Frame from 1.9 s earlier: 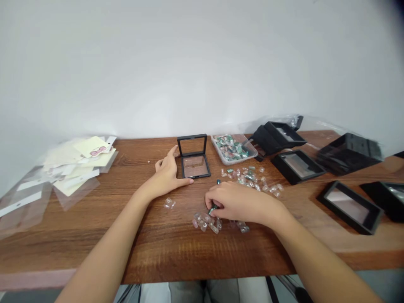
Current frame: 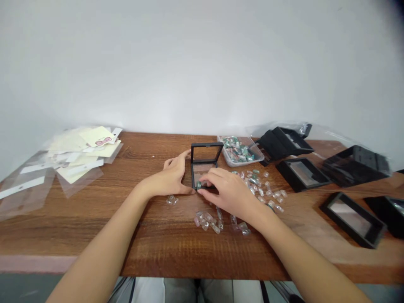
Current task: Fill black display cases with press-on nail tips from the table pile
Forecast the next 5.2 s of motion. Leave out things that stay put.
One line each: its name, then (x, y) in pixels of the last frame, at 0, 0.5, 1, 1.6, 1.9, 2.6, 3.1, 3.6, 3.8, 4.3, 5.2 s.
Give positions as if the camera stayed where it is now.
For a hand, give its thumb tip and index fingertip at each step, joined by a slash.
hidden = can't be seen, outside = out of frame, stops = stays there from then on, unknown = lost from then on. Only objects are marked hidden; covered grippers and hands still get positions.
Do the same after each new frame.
black hinged display case: (205, 164) (208, 170) (208, 170) (201, 159) (201, 159) (201, 159) (201, 159) (201, 159) (201, 159) (203, 161) (211, 171)
large green jeweled nail tip: (198, 185) (202, 178) (202, 178) (194, 164) (194, 164) (194, 164) (194, 164) (194, 164) (194, 164) (195, 166) (202, 175)
small pale green nail tip: hidden hidden hidden hidden (230, 190) (226, 185) (219, 182) (215, 186) (215, 185) (219, 180) (219, 175)
left hand: (195, 191)/(195, 150) (199, 203)/(201, 158) (199, 202)/(201, 157) (195, 183)/(188, 148) (195, 183)/(188, 150) (194, 182)/(188, 148) (194, 183)/(188, 149) (194, 183)/(187, 148) (194, 183)/(188, 148) (196, 185)/(189, 149) (199, 196)/(195, 160)
right hand: (201, 189)/(202, 184) (205, 181)/(205, 177) (206, 180)/(203, 174) (221, 181)/(218, 182) (234, 193)/(228, 187) (229, 188)/(226, 189) (229, 191)/(227, 192) (223, 187)/(218, 188) (222, 187)/(213, 185) (221, 182)/(219, 181) (222, 177)/(221, 174)

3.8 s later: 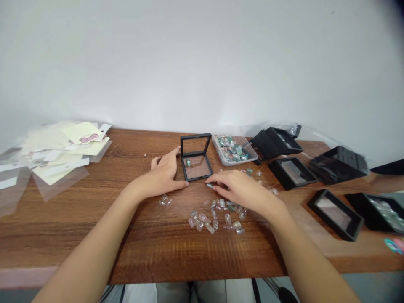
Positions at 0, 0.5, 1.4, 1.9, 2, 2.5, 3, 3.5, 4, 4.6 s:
black hinged display case: (196, 158) (198, 160) (206, 171) (205, 169) (205, 170) (198, 159) stops
large green jeweled nail tip: (188, 163) (190, 165) (196, 175) (196, 173) (195, 173) (190, 164) stops
small pale green nail tip: (210, 184) (214, 179) (214, 174) (213, 171) (213, 172) (206, 162) stops
left hand: (189, 182)/(182, 146) (190, 185)/(183, 148) (194, 196)/(190, 159) (193, 197)/(188, 156) (196, 196)/(189, 151) (191, 183)/(183, 147) stops
right hand: (217, 186)/(208, 184) (216, 182)/(214, 180) (217, 176)/(216, 173) (220, 175)/(218, 173) (222, 174)/(221, 175) (238, 205)/(233, 204) (247, 195)/(239, 190) (241, 184)/(241, 187) (238, 189)/(235, 185) (243, 187)/(241, 186)

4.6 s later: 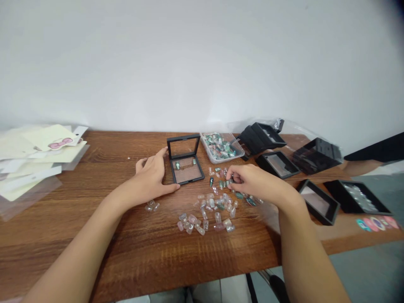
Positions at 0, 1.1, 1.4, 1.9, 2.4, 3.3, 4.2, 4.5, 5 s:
black hinged display case: (185, 161) (185, 161) (185, 161) (185, 161) (185, 161) (194, 169) (198, 173) (198, 173) (191, 167)
large green jeweled nail tip: (178, 166) (178, 166) (178, 166) (178, 166) (178, 166) (186, 174) (190, 179) (190, 178) (183, 172)
small pale green nail tip: (194, 162) (194, 162) (194, 162) (194, 162) (194, 162) (204, 171) hidden hidden (200, 168)
slim green and silver nail tip: hidden hidden hidden (228, 184) (227, 183) (216, 179) (195, 178) (194, 178) (187, 171)
left hand: (180, 184)/(170, 147) (179, 184)/(171, 150) (179, 184)/(172, 150) (179, 184)/(172, 150) (180, 184)/(172, 150) (186, 194)/(181, 154) (189, 199)/(186, 160) (190, 200)/(182, 159) (183, 190)/(174, 153)
right hand: (232, 184)/(229, 183) (233, 183)/(224, 177) (235, 184)/(228, 185) (232, 186)/(232, 186) (230, 184)/(228, 185) (219, 182)/(218, 180) (199, 181)/(197, 178) (204, 175)/(204, 173) (241, 190)/(237, 188)

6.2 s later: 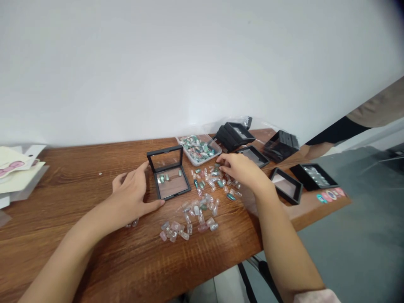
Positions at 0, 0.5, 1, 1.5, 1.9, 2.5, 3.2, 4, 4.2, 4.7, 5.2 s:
black hinged display case: (169, 173) (169, 173) (169, 173) (169, 173) (169, 173) (169, 173) (166, 172) (175, 182) stops
large green jeweled nail tip: (162, 179) (162, 179) (162, 179) (162, 179) (162, 179) (162, 179) (160, 179) (166, 187) stops
slim green and silver nail tip: (167, 178) (167, 178) (167, 178) (167, 178) (167, 178) (167, 178) (165, 177) (172, 185) stops
green glitter nail tip: hidden hidden hidden (220, 170) (206, 182) (205, 183) (203, 180) (187, 182) (186, 182) (182, 184) (181, 184)
left hand: (161, 196)/(152, 163) (161, 196)/(152, 163) (161, 195)/(150, 162) (161, 194)/(148, 160) (161, 194)/(148, 159) (159, 194)/(149, 161) (161, 197)/(149, 162) (167, 208)/(159, 170) stops
right hand: (224, 167)/(219, 165) (225, 168)/(221, 168) (227, 163)/(222, 163) (225, 172)/(220, 169) (210, 184)/(203, 182) (209, 184)/(206, 184) (208, 181)/(206, 182) (195, 184)/(195, 182) (193, 183)/(193, 181) (191, 183)/(189, 181) (190, 185)/(187, 181)

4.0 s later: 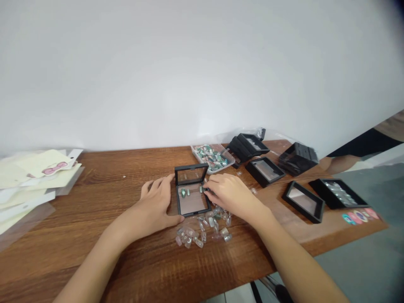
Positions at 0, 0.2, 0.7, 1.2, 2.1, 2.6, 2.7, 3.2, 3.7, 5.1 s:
black hinged display case: (192, 189) (192, 190) (192, 190) (191, 189) (189, 187) (187, 186) (187, 186) (187, 186) (184, 180) (178, 173)
large green jeweled nail tip: (183, 193) (183, 193) (184, 193) (183, 193) (181, 191) (179, 189) (179, 189) (179, 189) (177, 185) (172, 179)
small pale green nail tip: hidden hidden hidden hidden (198, 188) (196, 186) (196, 186) (196, 186) (193, 181) (188, 173)
slim green and silver nail tip: (188, 192) (188, 192) (188, 192) (188, 192) (186, 190) (184, 188) (184, 188) (184, 188) (181, 184) (176, 178)
green glitter nail tip: (201, 189) (201, 190) (198, 192) (197, 191) (195, 189) (193, 187) (193, 187) (193, 187) (190, 181) (185, 175)
left hand: (182, 214)/(175, 177) (183, 215)/(176, 177) (182, 214)/(176, 175) (182, 215)/(177, 175) (181, 213)/(174, 174) (170, 179)/(160, 158) (169, 174)/(161, 159) (179, 217)/(168, 166) (175, 205)/(168, 165) (173, 199)/(163, 164)
right hand: (209, 192)/(209, 191) (207, 191)/(207, 190) (205, 191)/(203, 189) (205, 193)/(202, 189) (204, 185)/(203, 184) (233, 159)/(235, 149) (248, 153)/(240, 160) (219, 188)/(213, 187) (218, 191)/(216, 190) (215, 189)/(209, 192)

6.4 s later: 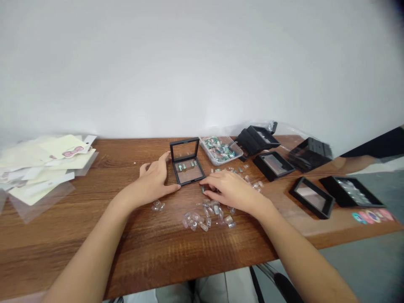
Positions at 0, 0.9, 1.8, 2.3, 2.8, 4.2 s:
right hand: (206, 191)/(202, 185) (210, 206)/(208, 206) (219, 199)/(212, 197) (214, 204)/(213, 203) (213, 202)/(213, 201) (212, 189)/(211, 190)

